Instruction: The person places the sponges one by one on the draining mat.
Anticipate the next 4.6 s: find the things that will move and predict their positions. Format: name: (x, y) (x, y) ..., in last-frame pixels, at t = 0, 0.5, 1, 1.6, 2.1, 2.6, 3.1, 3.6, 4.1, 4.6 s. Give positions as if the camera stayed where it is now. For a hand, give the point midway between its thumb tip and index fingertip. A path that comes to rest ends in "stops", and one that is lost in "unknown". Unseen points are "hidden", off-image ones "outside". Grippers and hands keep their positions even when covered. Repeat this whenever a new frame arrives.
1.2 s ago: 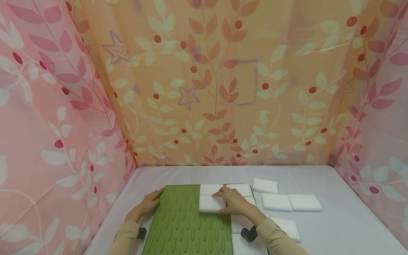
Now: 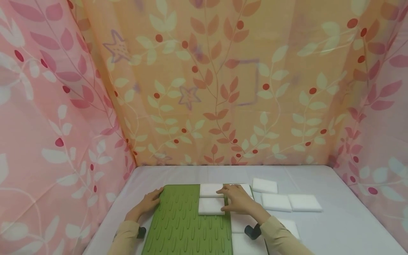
right hand: (218, 202) (226, 198) (236, 193) (250, 189) (260, 188) (271, 190) (282, 190) (293, 195) (300, 200) (304, 205)

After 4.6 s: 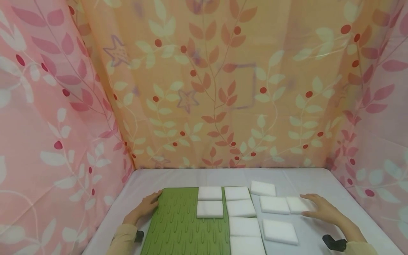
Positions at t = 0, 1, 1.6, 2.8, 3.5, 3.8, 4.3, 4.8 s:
white rectangular sponge: (302, 205) (304, 199) (296, 195) (277, 190) (265, 189) (260, 189) (250, 190) (241, 191)
right hand: (302, 207) (308, 202) (301, 199) (281, 192) (268, 191) (263, 191) (252, 192) (242, 193)

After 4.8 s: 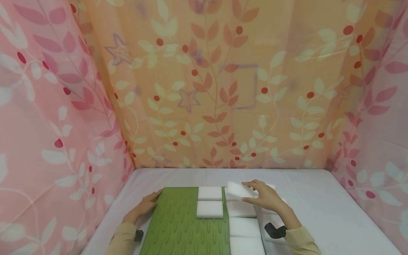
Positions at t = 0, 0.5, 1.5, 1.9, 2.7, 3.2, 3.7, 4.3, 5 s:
white rectangular sponge: (241, 191) (231, 195) (217, 208) (213, 217) (209, 228) stops
right hand: (243, 194) (232, 197) (218, 210) (214, 219) (210, 230) (208, 230) (214, 218) (227, 206) (237, 197)

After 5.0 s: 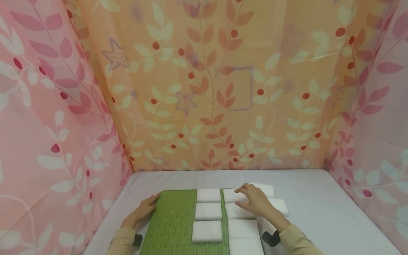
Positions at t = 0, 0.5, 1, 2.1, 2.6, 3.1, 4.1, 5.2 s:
white rectangular sponge: (263, 190) (263, 190) (263, 190) (260, 189) (261, 189) (261, 188) (250, 182) (227, 196)
right hand: (235, 199) (245, 193) (254, 191) (260, 193) (260, 192) (261, 190) (250, 184) (226, 199)

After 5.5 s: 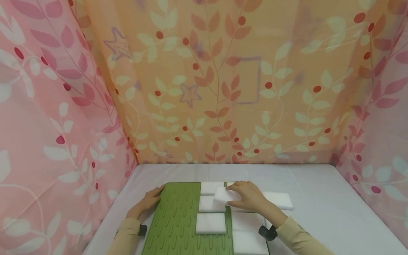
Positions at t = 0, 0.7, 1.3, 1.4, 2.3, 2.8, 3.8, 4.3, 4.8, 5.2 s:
white rectangular sponge: (227, 196) (219, 210) (214, 226) (213, 229) (211, 245) stops
right hand: (226, 198) (217, 213) (211, 230) (210, 233) (208, 247) (209, 249) (227, 220) (239, 208) (253, 200) (265, 197)

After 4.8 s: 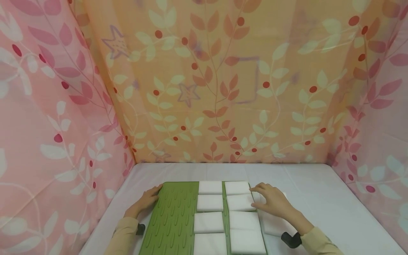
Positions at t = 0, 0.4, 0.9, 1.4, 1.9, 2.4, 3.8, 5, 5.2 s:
white rectangular sponge: (275, 199) (275, 199) (275, 199) (275, 199) (267, 190) (248, 186) (193, 195) (179, 204) (180, 206)
right hand: (251, 199) (262, 196) (273, 197) (277, 200) (269, 190) (249, 186) (194, 196) (180, 205) (180, 205)

